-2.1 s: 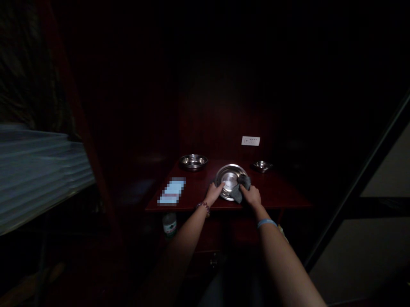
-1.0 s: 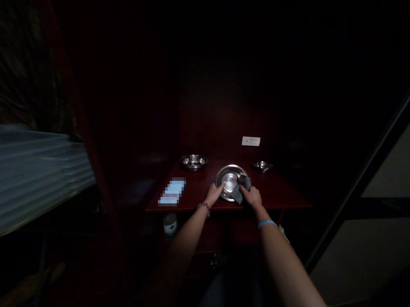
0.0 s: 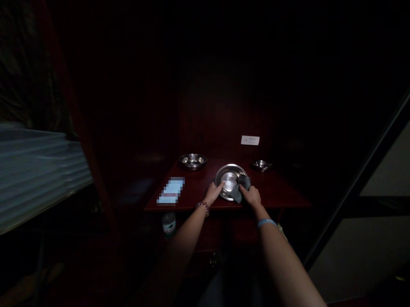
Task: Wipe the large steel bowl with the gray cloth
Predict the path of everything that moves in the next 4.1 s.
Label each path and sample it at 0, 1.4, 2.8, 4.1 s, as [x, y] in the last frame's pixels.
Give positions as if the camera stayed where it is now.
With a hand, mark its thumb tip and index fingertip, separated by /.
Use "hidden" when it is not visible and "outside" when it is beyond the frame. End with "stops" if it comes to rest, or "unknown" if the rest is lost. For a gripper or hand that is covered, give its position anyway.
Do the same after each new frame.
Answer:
left hand: [225, 183]/[224, 181] [224, 180]/[224, 181] [214, 177]/[216, 180] unknown

